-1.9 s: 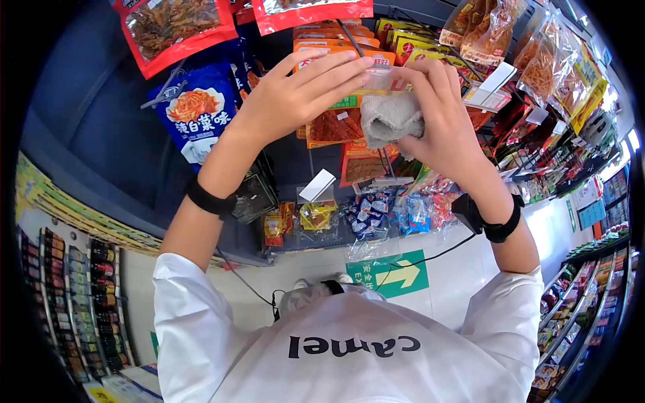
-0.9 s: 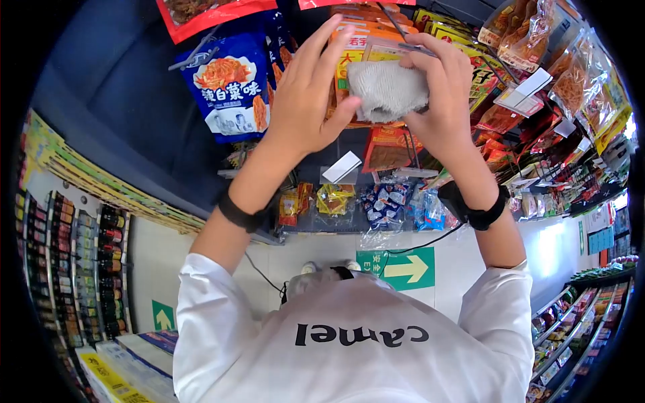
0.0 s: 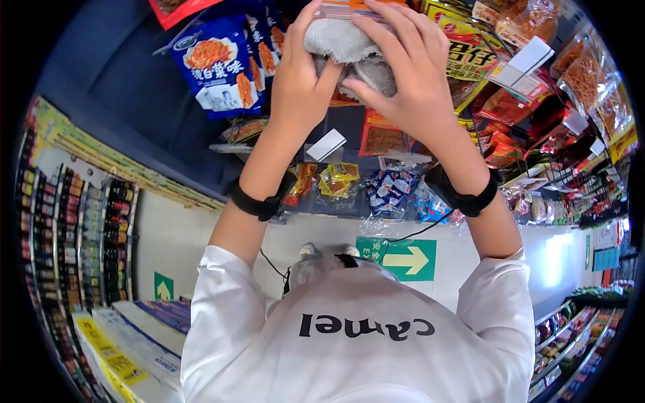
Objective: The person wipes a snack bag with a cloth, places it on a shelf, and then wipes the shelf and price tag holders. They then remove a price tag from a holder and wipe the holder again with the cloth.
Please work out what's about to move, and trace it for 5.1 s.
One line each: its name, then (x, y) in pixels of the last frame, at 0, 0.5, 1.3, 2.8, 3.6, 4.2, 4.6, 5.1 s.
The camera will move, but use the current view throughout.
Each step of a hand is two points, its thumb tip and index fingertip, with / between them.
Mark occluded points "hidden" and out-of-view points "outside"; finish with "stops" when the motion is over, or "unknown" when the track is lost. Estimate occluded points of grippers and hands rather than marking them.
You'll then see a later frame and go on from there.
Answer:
gray cleaning cloth: (348, 52) (356, 58) (273, 203) (222, 161) (232, 179) (231, 170) (231, 168) (228, 164)
paper price tag: (326, 144) (326, 144) (326, 144) (252, 150) (248, 172) (243, 165) (243, 162) (245, 154)
left hand: (341, 54)/(320, 1) (341, 54)/(311, 3) (278, 207)/(270, 188) (218, 163)/(214, 148) (233, 182)/(229, 167) (234, 172)/(224, 151) (233, 170)/(225, 149) (231, 168)/(225, 149)
right hand: (356, 80)/(361, 15) (381, 74)/(365, 26) (282, 212)/(274, 191) (235, 152)/(230, 149) (249, 173)/(242, 167) (246, 168)/(240, 162) (247, 167)/(241, 161) (250, 161)/(242, 155)

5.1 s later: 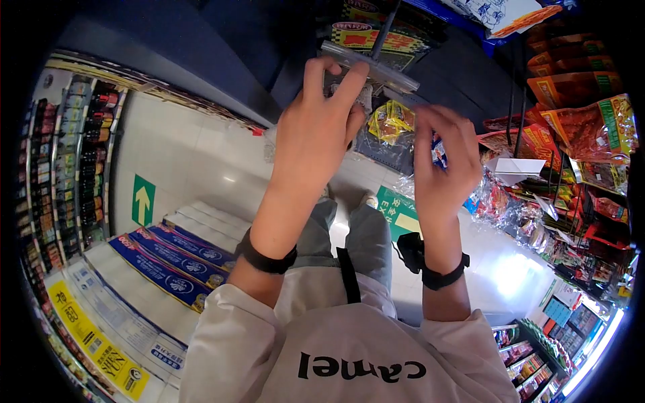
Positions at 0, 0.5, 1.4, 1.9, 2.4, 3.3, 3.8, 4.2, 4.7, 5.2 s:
gray cleaning cloth: (353, 99) (354, 99) (335, 98) (339, 96) (355, 95) (475, 151) (499, 176) (452, 188) (439, 186) (437, 179)
paper price tag: (403, 98) (384, 76) (354, 61) (372, 70) (369, 69) stops
paper price tag: (520, 168) (520, 168) (520, 168) (520, 168) (520, 168) (510, 165) (541, 163) (532, 196) (508, 196) (516, 188)
left hand: (352, 106)/(359, 65) (352, 108)/(356, 68) (349, 111)/(354, 69) (347, 104)/(353, 66) (353, 102)/(352, 63) (470, 145)/(486, 133) (507, 171)/(524, 145) (507, 202)/(533, 163) (488, 199)/(517, 184) (488, 179)/(510, 159)
right hand: (419, 124)/(418, 109) (408, 100)/(408, 81) (367, 76)/(369, 68) (368, 101)/(358, 67) (376, 117)/(387, 73) (526, 168)/(524, 148) (541, 174)/(548, 161) (501, 209)/(514, 201) (505, 209)/(513, 208) (515, 203)/(520, 205)

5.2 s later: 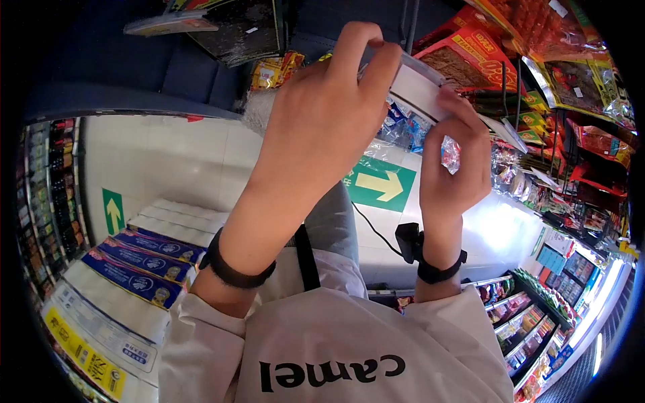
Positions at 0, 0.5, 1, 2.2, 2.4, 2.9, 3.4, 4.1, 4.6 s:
gray cleaning cloth: (262, 109) (258, 114) (262, 117) (335, 88) (366, 93) (374, 96) (379, 104) (476, 206) (545, 202)
paper price tag: (415, 93) (436, 87) (419, 79) (395, 63) (388, 61) (511, 136) stops
paper price tag: (506, 134) (506, 134) (506, 134) (506, 134) (506, 134) (506, 134) (506, 134) (506, 134) (547, 163)
left hand: (363, 90)/(388, 50) (357, 85)/(380, 48) (358, 85)/(373, 57) (348, 97)/(376, 52) (361, 93)/(380, 50) (371, 64)/(383, 29) (373, 58)/(366, 19) (483, 189)/(493, 164) (548, 195)/(561, 185)
right hand: (430, 122)/(435, 121) (453, 114)/(461, 115) (446, 88)/(455, 85) (406, 91)/(415, 69) (407, 106)/(408, 72) (409, 166)/(422, 138) (446, 186)/(454, 167) (525, 211)/(540, 207) (557, 192)/(565, 185)

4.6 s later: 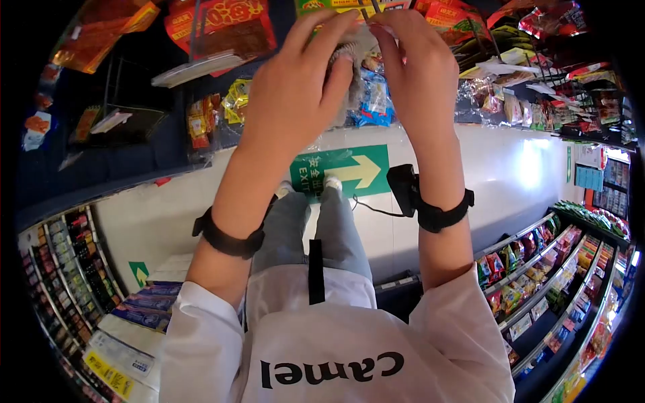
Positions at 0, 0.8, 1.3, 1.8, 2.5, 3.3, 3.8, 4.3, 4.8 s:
gray cleaning cloth: (348, 71) (374, 61) (365, 67) (362, 70) (366, 59) (365, 68) stops
paper price tag: (367, 22) (405, 55) (385, 74) (391, 76) (401, 80) (383, 43) stops
left hand: (340, 57)/(352, 20) (367, 56)/(375, 35) (354, 63)/(370, 37) (360, 70)/(370, 39) (359, 60)/(365, 36) (361, 65)/(364, 43) (357, 69)/(362, 46) (356, 72)/(362, 47) (359, 68)/(368, 46)
right hand: (387, 38)/(383, 13) (415, 55)/(421, 40) (409, 91)/(413, 76) unknown

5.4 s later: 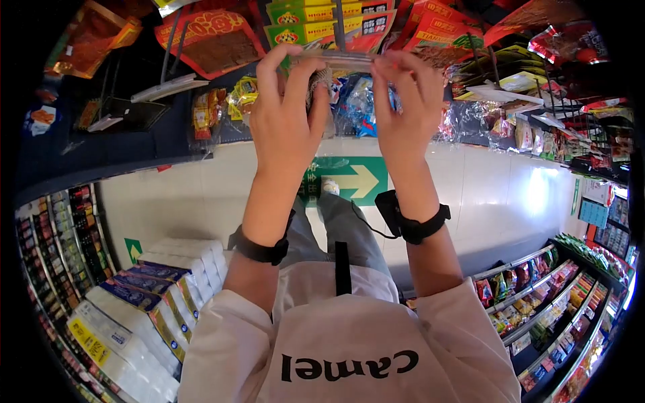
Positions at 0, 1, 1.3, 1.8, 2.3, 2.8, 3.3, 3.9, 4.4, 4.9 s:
gray cleaning cloth: (319, 89) (322, 99) (321, 91) (144, 101) hidden hidden hidden hidden hidden hidden
paper price tag: (341, 62) (371, 60) (377, 53) hidden hidden hidden (162, 124) stops
left hand: (316, 84)/(318, 61) (323, 67)/(329, 35) (320, 67)/(330, 35) unknown
right hand: (378, 72)/(380, 62) (388, 107)/(394, 62) (397, 105)/(404, 62) unknown

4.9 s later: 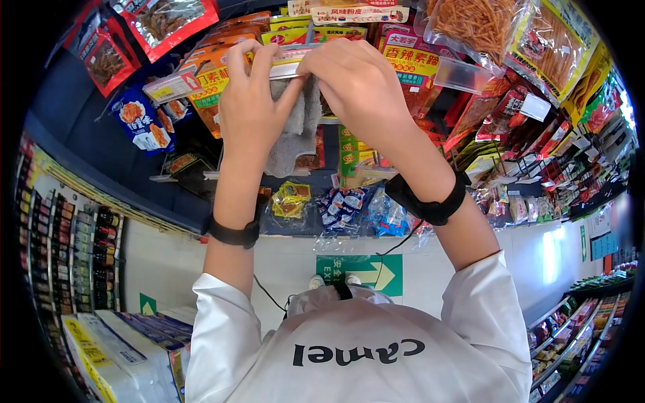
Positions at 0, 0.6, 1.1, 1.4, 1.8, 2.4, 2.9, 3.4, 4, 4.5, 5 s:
gray cleaning cloth: (294, 123) (293, 118) (293, 119) (293, 120) (295, 124) (292, 115) (294, 115) (294, 117) (307, 117) stops
paper price tag: (286, 66) (296, 53) (296, 52) (299, 52) (286, 51) (302, 37) (299, 50) (300, 55) (326, 57) (326, 58) (320, 58)
left hand: (298, 72)/(274, 46) (297, 67)/(276, 52) (299, 70)/(273, 54) (296, 73)/(272, 55) (291, 76)/(270, 60) (289, 57)/(274, 47) (290, 63)/(277, 49) (293, 63)/(279, 50) (308, 61)/(296, 43) (298, 55)/(289, 40) (302, 57)/(294, 42)
right hand: (320, 74)/(308, 68) (329, 49)/(324, 41) (329, 55)/(323, 41) (327, 50)/(320, 36) (308, 39)/(304, 28) (300, 43)/(296, 39) (323, 50)/(319, 43) (327, 60)/(322, 47) (348, 57)/(352, 45) (351, 65)/(354, 49) (342, 65)/(341, 44)

